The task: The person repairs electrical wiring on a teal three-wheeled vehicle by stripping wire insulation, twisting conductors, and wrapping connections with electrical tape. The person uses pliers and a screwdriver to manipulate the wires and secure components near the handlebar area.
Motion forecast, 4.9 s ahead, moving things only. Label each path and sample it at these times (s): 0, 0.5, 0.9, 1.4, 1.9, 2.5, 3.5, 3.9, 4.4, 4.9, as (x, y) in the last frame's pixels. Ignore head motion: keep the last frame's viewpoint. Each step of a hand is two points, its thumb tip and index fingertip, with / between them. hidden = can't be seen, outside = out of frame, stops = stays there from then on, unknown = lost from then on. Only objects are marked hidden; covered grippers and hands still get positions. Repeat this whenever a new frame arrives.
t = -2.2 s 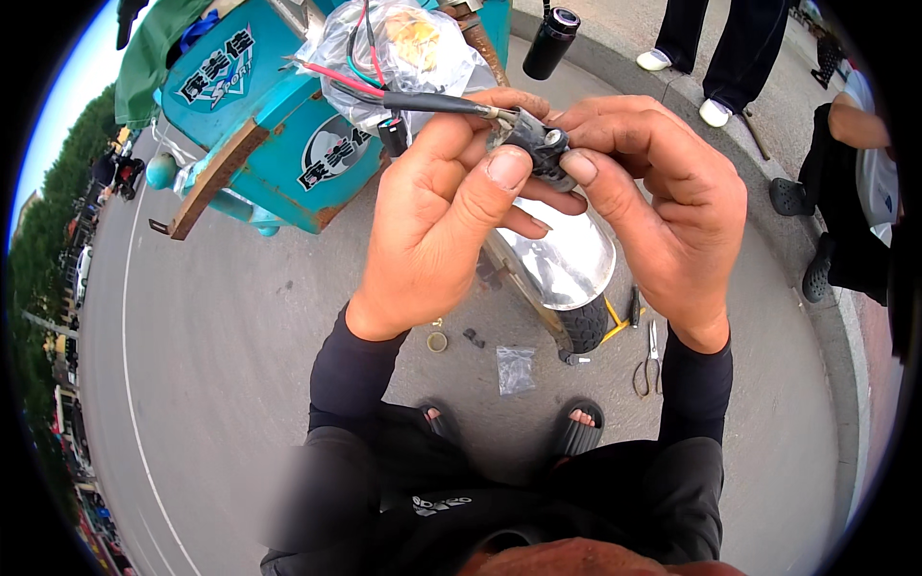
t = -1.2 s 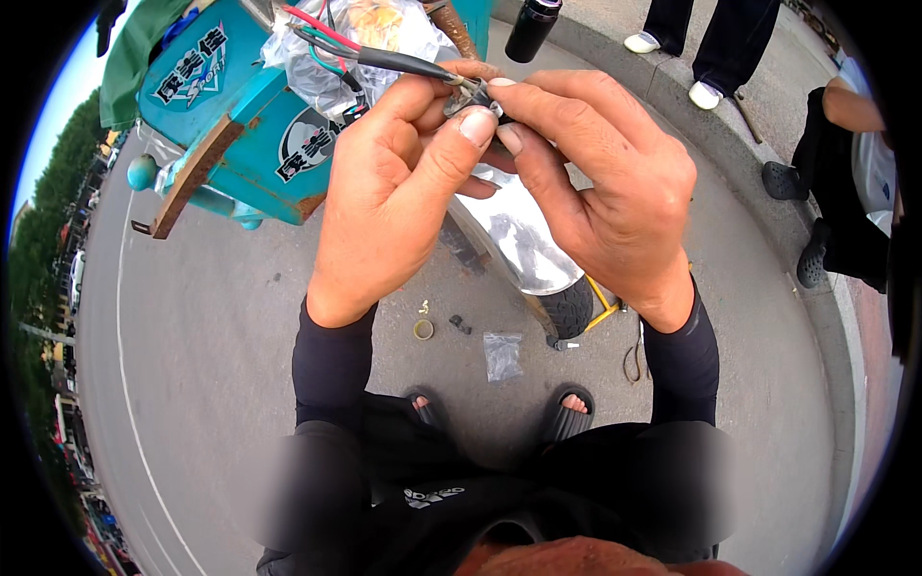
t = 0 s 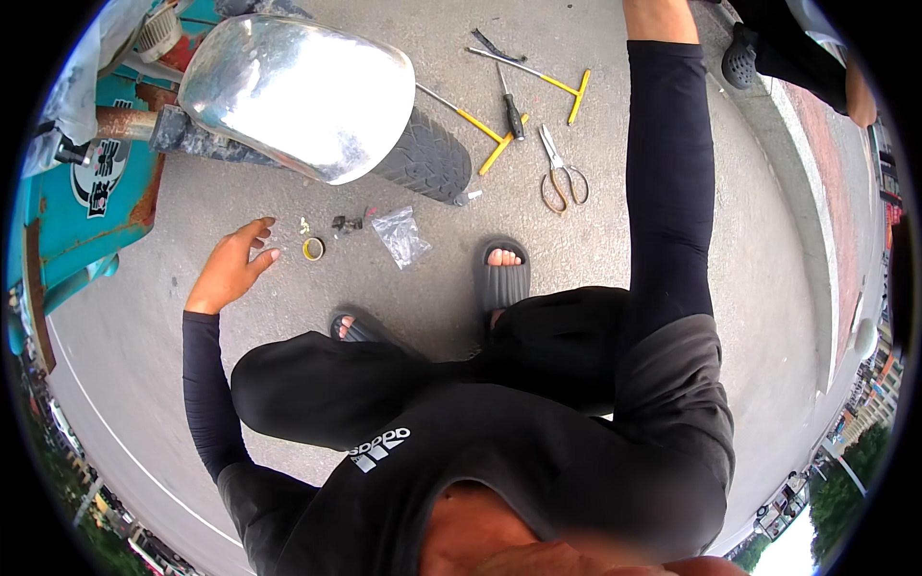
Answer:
black-handled screwdriver: (510, 104) (539, 52) (606, 71) hidden hidden hidden hidden hidden hidden hidden
left hand: (278, 249)/(274, 215) (346, 292)/(345, 236) unknown
right hand: outside (528, 74)/(534, 76) (567, 52)/(568, 57) unknown

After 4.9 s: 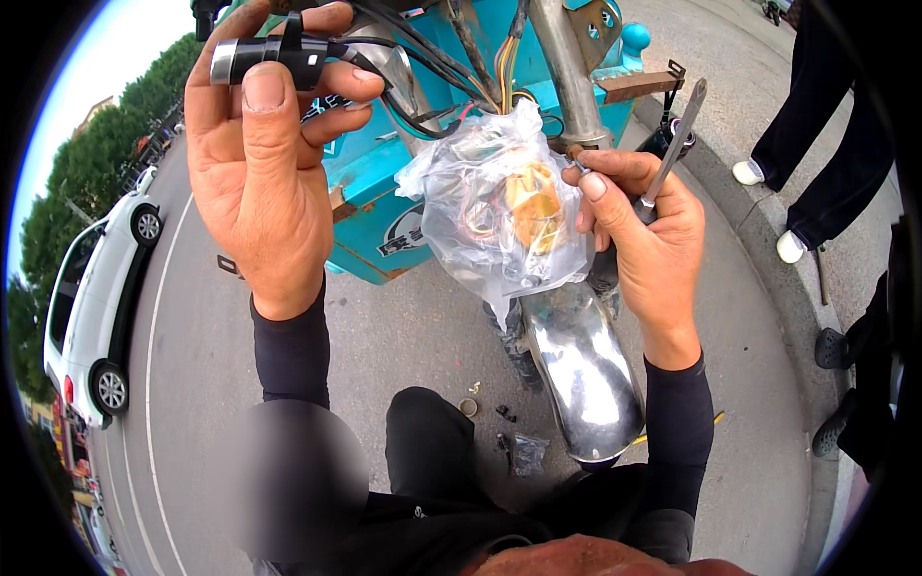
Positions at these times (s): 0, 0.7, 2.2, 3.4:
black ignition switch with silver cap: (274, 60) (446, 6) (457, 7) (490, 26)
black-handled screwdriver: (644, 209) (620, 87) (604, 92) (603, 56)
left hand: (271, 83)/(278, 6) outside outside/(469, 7) outside/(519, 14)
right hand: (589, 182)/(585, 161) (550, 35)/(542, 26) (540, 41)/(527, 31) (547, 17)/(547, 12)

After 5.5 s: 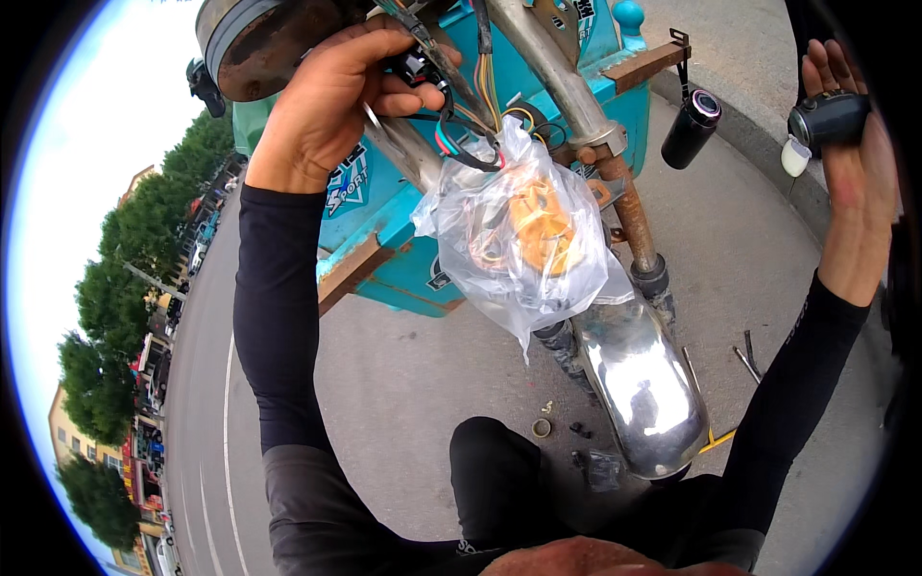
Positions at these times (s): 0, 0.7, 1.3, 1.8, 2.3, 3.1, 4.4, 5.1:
black ignition switch with silver cap: (413, 65) (460, 49) (486, 32) (480, 40) (482, 41) (492, 40) (393, 38) hidden
black-handled screwdriver: hidden (632, 151) (647, 111) (622, 125) (620, 128) (629, 131) (524, 117) (461, 106)
left hand: (396, 30)/(432, 29) (447, 8)/(471, 13) outside/(497, 6) (474, 1)/(488, 10) (469, 5)/(491, 14) (481, 4)/(502, 15) (379, 33)/(413, 32) (354, 46)/(392, 46)

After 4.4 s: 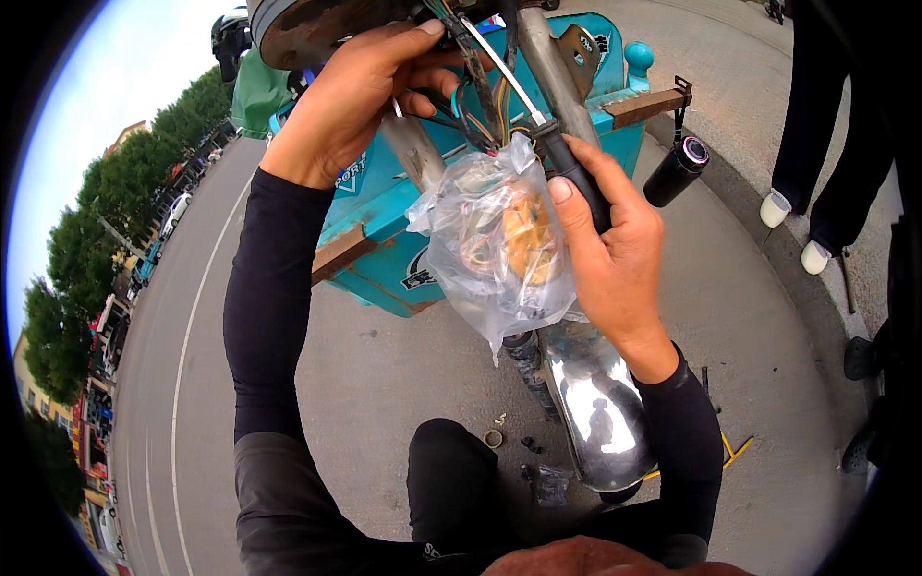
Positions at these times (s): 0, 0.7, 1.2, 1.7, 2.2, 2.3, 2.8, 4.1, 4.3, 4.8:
black-handled screwdriver: (545, 130) (492, 111) (475, 106) (471, 105) (484, 97) (500, 90) (546, 75) (541, 77) (534, 69) (521, 62)
left hand: (436, 33)/(459, 39) (407, 39)/(437, 47) (390, 48)/(412, 47) (408, 83)/(422, 26) (445, 77)/(448, 16) (461, 72)/(444, 21) (509, 75)/(496, 19) (477, 80)/(468, 20) (472, 83)/(470, 20) (482, 61)/(475, 17)
right hand: (558, 185)/(563, 153) (498, 165)/(510, 136) (479, 156)/(489, 130) (473, 154)/(487, 128) (485, 150)/(507, 111) (497, 144)/(517, 104) (552, 126)/(565, 87) (547, 117)/(547, 95) (541, 109)/(546, 84) (520, 102)/(535, 77)

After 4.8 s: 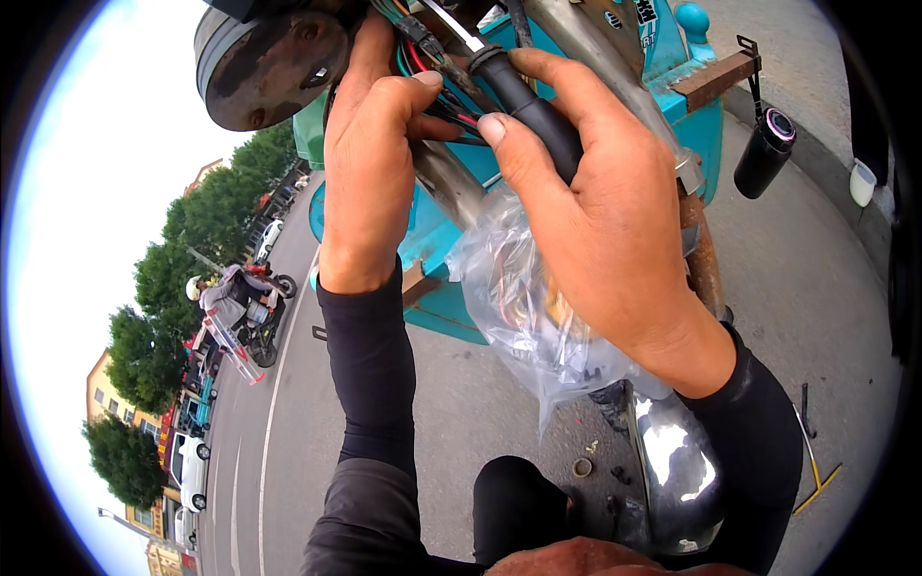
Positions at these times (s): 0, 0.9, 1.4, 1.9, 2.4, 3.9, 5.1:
black-handled screwdriver: (487, 60) outside hidden hidden hidden outside outside
left hand: (416, 81)/(412, 15) (289, 11)/(272, 8) outside outside outside outside outside
right hand: (501, 128)/(523, 77) (313, 12)/(357, 5) outside outside outside outside/(558, 10) outside/(552, 6)

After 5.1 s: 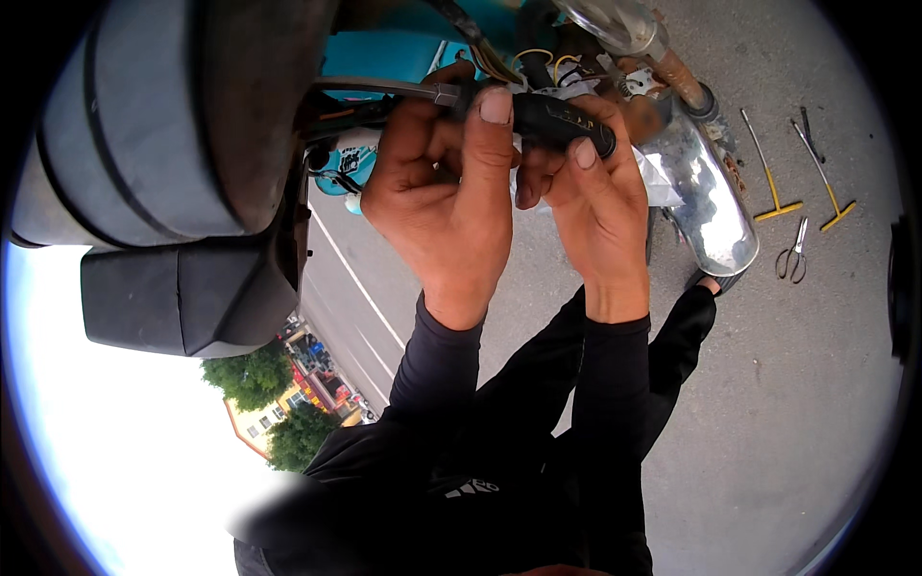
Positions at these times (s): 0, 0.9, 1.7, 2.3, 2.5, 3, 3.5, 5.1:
black-handled screwdriver: (468, 101) (593, 109) (595, 105) (586, 111) (590, 117) (629, 199) (708, 330) (729, 321)
left hand: (496, 96)/(463, 73) (614, 102)/(580, 97) (620, 102)/(585, 112) (615, 109)/(582, 122) (620, 115)/(586, 128) (648, 208)/(621, 163) (694, 298)/(656, 233) unknown
right hand: (593, 120)/(559, 104) (675, 143)/(640, 146) (677, 142)/(641, 131) (671, 145)/(632, 135) (680, 153)/(645, 144) (651, 266)/(666, 220) (705, 382)/(715, 341) (731, 329)/(735, 332)

